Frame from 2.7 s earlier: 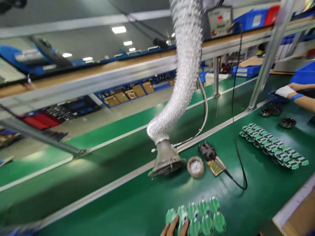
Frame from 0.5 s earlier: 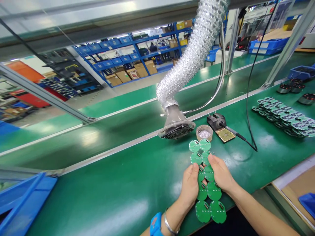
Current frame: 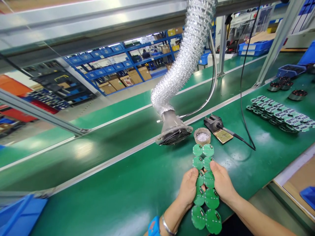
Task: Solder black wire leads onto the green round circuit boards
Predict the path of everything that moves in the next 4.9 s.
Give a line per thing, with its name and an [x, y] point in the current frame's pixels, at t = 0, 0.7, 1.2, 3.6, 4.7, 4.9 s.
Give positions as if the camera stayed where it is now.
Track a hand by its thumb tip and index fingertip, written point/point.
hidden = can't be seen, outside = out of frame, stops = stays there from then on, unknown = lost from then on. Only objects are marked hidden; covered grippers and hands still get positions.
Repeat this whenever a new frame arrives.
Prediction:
panel of ten round green circuit boards: [205, 187] [198, 179] [197, 170] hidden hidden hidden
left hand: [198, 167]/[204, 177] [201, 164]/[201, 164] [200, 195]/[192, 168] unknown
right hand: [210, 162]/[202, 166] [211, 166]/[206, 164] [219, 179]/[214, 163] unknown

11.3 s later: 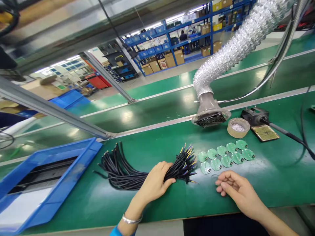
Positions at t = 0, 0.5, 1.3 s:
bundle of black wire leads with yellow tips: [147, 178] [141, 187] [139, 179]
left hand: [173, 178]/[172, 166] [199, 162]/[195, 146] [198, 158]/[198, 154]
right hand: [221, 182]/[218, 181] [230, 143]/[224, 142] [222, 139]/[219, 138]

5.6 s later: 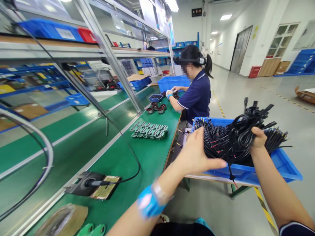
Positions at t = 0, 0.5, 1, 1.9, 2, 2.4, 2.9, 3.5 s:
bunch of folded black cables with red tips: [244, 134] [221, 138] [200, 142] [119, 198] outside hidden hidden hidden
right hand: [250, 128]/[248, 126] [248, 114]/[239, 113] [226, 151]/[231, 141] [46, 185]/[28, 177] unknown

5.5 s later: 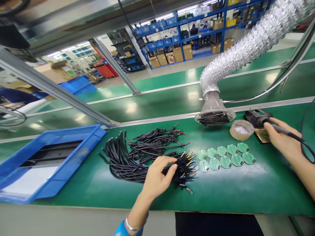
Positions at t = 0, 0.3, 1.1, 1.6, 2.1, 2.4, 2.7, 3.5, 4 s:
soldering iron: [282, 130] [275, 143] [256, 178] [243, 176] [233, 175] [234, 175] [235, 176] [237, 178] [246, 173]
single black wire lead: hidden [148, 172] [159, 177] [163, 186] [164, 183] [164, 183] [164, 182] [160, 186] [164, 181]
left hand: [175, 166]/[176, 162] [174, 161]/[174, 156] [201, 168]/[203, 167] [215, 170]/[213, 173] [216, 171]/[214, 177] [218, 172]/[213, 177] [218, 176]/[213, 177] [213, 167]/[209, 171] [210, 164]/[211, 166]

